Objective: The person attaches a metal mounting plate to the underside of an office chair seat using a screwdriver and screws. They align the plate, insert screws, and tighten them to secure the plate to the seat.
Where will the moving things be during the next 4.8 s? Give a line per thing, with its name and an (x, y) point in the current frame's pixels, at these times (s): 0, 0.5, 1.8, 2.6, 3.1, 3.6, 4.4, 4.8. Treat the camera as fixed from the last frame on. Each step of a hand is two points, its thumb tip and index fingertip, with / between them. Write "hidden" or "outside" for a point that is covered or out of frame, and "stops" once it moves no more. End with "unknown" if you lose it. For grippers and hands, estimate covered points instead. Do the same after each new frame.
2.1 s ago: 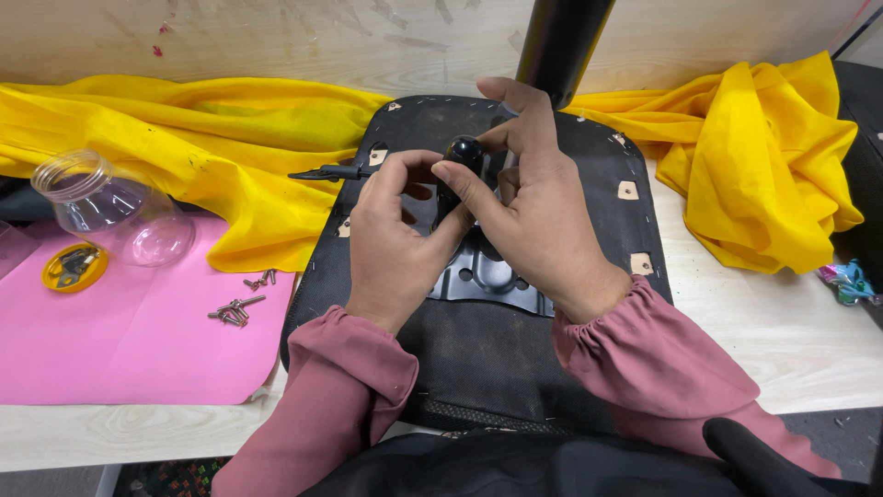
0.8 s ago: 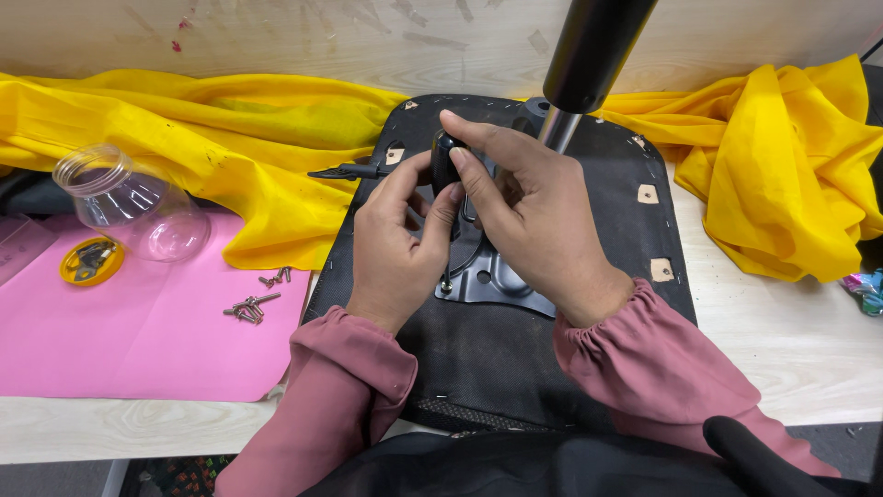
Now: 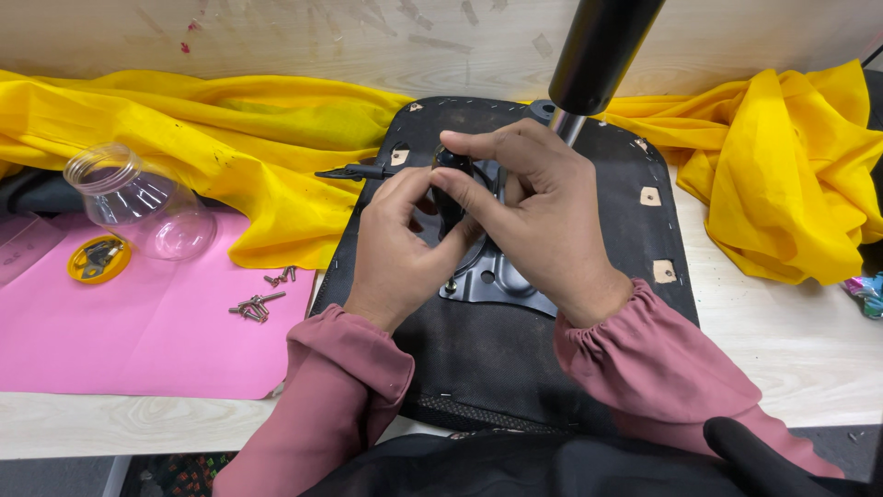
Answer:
black-handled screwdriver: (450, 202) (457, 201) (462, 202) (467, 202) (463, 207) (464, 207) (475, 204) (463, 212)
left hand: (475, 212)/(453, 187) (474, 209)/(473, 193) (475, 203)/(471, 177) (462, 187)/(479, 175) (480, 199)/(459, 157) (465, 192)/(466, 163) (493, 212)/(461, 168) (470, 196)/(457, 161)
right hand: (442, 180)/(450, 134) (463, 163)/(463, 142) (470, 170)/(449, 128) (470, 168)/(469, 130) (457, 184)/(454, 141) (469, 179)/(461, 135) (461, 184)/(470, 140) (466, 179)/(454, 142)

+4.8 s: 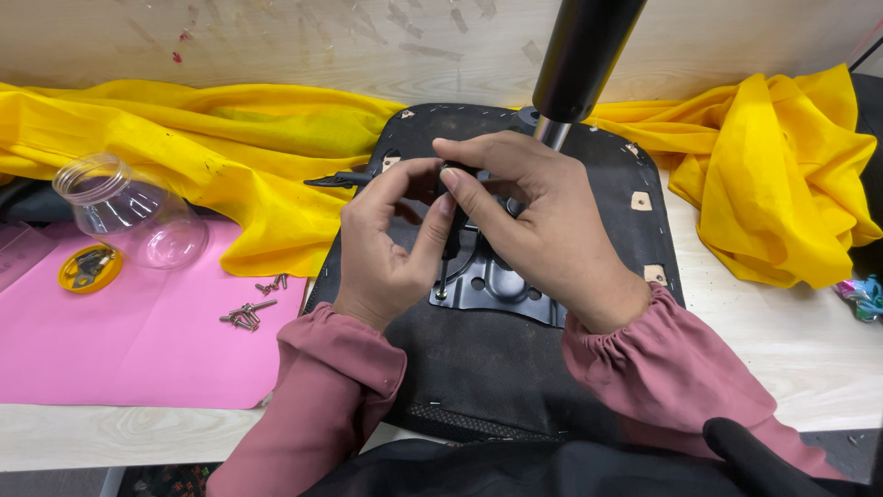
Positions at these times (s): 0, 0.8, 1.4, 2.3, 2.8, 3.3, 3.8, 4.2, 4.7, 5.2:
left hand: (457, 199)/(443, 164) (466, 209)/(445, 170) (461, 206)/(429, 183) (468, 207)/(447, 174) (477, 213)/(447, 170) (470, 218)/(451, 181) (470, 223)/(456, 176) (465, 227)/(430, 195) (454, 223)/(439, 194) (478, 217)/(441, 178)
right hand: (451, 182)/(439, 145) (435, 189)/(422, 149) (437, 196)/(418, 159) (438, 183)/(428, 144) (450, 180)/(431, 139) (448, 191)/(442, 153) (457, 202)/(445, 153) (424, 229)/(420, 177) (429, 221)/(428, 169) (438, 206)/(441, 174)

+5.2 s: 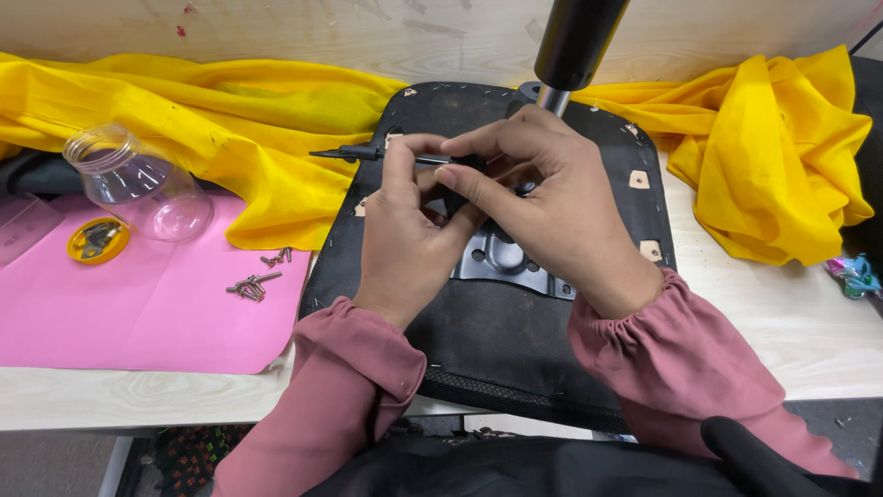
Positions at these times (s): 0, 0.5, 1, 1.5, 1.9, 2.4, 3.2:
left hand: (489, 194)/(453, 154) (488, 196)/(471, 142) (488, 197)/(469, 151) (487, 188)/(458, 131) (484, 187)/(470, 164) (471, 181)/(460, 147) (456, 174)/(465, 156)
right hand: (451, 180)/(454, 149) (455, 161)/(469, 133) (483, 170)/(460, 145) (478, 159)/(457, 125) (476, 158)/(461, 131) (457, 165)/(446, 116) (458, 160)/(444, 124)

